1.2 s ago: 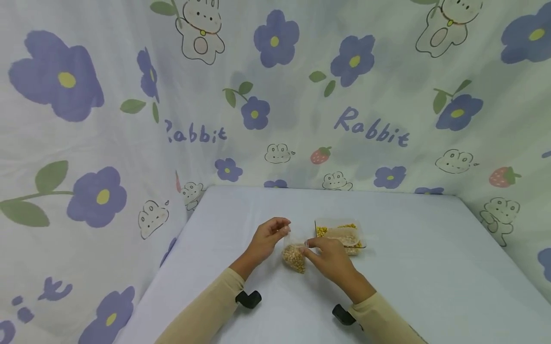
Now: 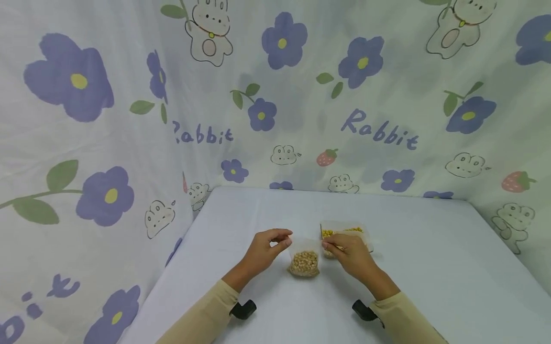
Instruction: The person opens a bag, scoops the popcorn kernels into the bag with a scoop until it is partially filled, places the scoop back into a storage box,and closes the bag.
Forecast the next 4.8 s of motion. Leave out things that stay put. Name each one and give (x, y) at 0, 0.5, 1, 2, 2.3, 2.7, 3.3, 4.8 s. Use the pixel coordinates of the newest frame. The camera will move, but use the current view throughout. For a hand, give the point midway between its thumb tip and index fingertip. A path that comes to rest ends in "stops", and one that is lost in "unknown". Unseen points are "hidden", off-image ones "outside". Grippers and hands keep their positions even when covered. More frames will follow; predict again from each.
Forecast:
left hand: (283, 240) (281, 245) (283, 245) (284, 246) (287, 245) (286, 246) (286, 246) (293, 247)
right hand: (314, 247) (313, 247) (310, 245) (308, 248) (309, 249) (308, 248) (301, 248) (295, 247)

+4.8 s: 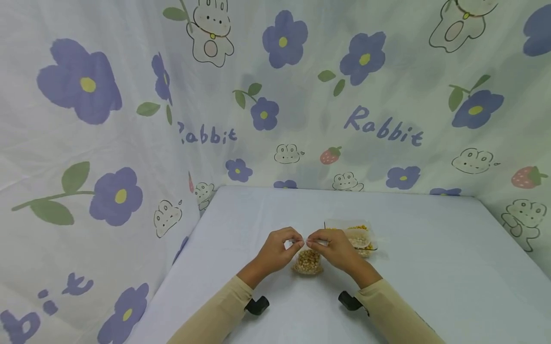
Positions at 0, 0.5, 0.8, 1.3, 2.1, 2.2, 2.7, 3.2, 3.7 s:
left hand: (296, 245) (296, 246) (289, 245) (285, 246) (289, 246) (289, 244) (286, 241) (281, 240) (279, 240)
right hand: (298, 245) (295, 246) (301, 246) (310, 246) (310, 245) (311, 244) (315, 242) stops

